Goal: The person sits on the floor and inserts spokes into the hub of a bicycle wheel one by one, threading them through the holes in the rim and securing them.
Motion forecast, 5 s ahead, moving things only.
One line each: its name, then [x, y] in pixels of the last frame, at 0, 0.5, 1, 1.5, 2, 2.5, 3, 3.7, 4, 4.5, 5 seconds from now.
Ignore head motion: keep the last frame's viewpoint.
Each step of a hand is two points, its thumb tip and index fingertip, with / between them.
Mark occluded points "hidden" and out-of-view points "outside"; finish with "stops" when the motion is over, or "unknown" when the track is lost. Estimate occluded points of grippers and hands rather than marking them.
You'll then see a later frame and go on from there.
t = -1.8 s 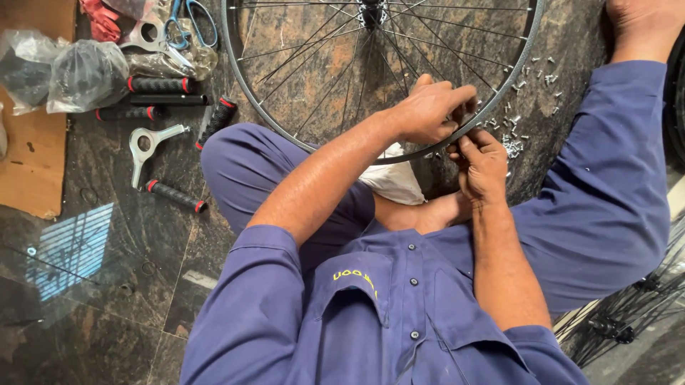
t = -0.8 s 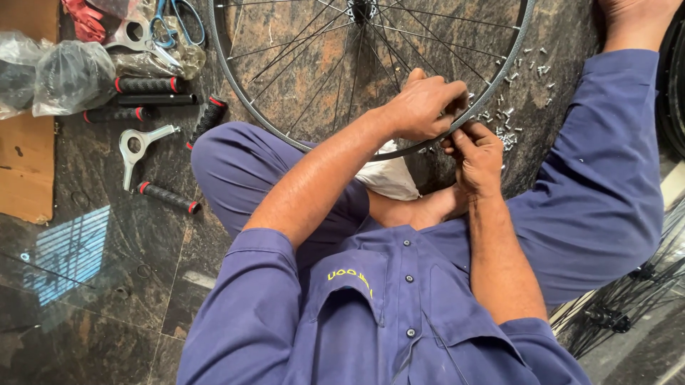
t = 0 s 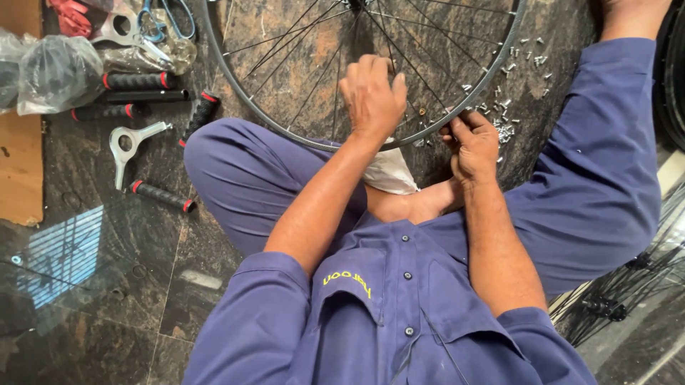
spoked bicycle wheel: [361, 19] [352, 27] [346, 41] [346, 44] [345, 41] [351, 19] [358, 6] [353, 7] [351, 5] [351, 1] outside
left hand: [400, 76]/[386, 65] [426, 109]/[419, 106] [429, 108]/[421, 106] [427, 110]/[418, 107] [427, 113]/[418, 106] [432, 111]/[419, 99] [432, 119]/[438, 105] [441, 110]/[448, 92] [443, 110]/[448, 93] [441, 108]/[449, 96] [442, 112]/[451, 97]
right hand: [454, 118]/[451, 111] [463, 119]/[465, 118] [444, 136]/[449, 129] [431, 134]/[438, 128] [432, 127]/[442, 117] [433, 129]/[438, 118] [438, 128]/[446, 115] [443, 130]/[447, 108] [445, 125]/[446, 109] stops

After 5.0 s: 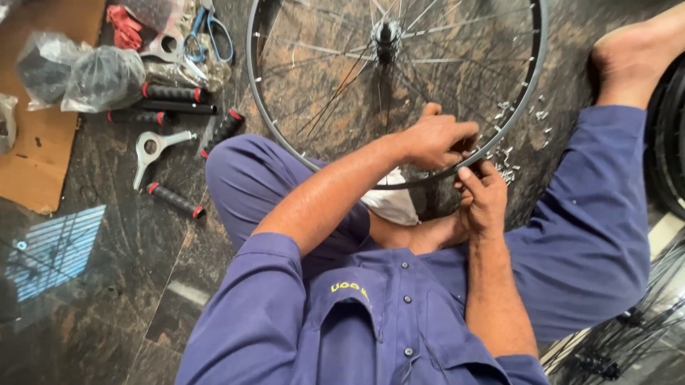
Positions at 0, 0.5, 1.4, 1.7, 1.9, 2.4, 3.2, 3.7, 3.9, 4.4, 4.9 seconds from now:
spoked bicycle wheel: [390, 45] [393, 41] [393, 42] [394, 42] [395, 40] [387, 34] [375, 79] [375, 88] stops
left hand: [458, 159]/[468, 147] [467, 157]/[473, 149] [423, 77]/[415, 79] [417, 65]/[416, 68] [398, 112]/[392, 89] [420, 146]/[404, 129] [434, 144]/[429, 138] [434, 145]/[428, 139] [433, 145]/[428, 140] [432, 152]/[427, 138] [431, 152]/[419, 133]
right hand: [464, 170]/[465, 158] [466, 170]/[468, 158] [478, 156]/[480, 148] [478, 157]/[481, 149] [477, 159]/[481, 150] [475, 175]/[475, 162] [454, 168]/[460, 170] [445, 169]/[450, 166] [443, 170]/[448, 165] [443, 168]/[452, 166] [439, 172]/[448, 166]

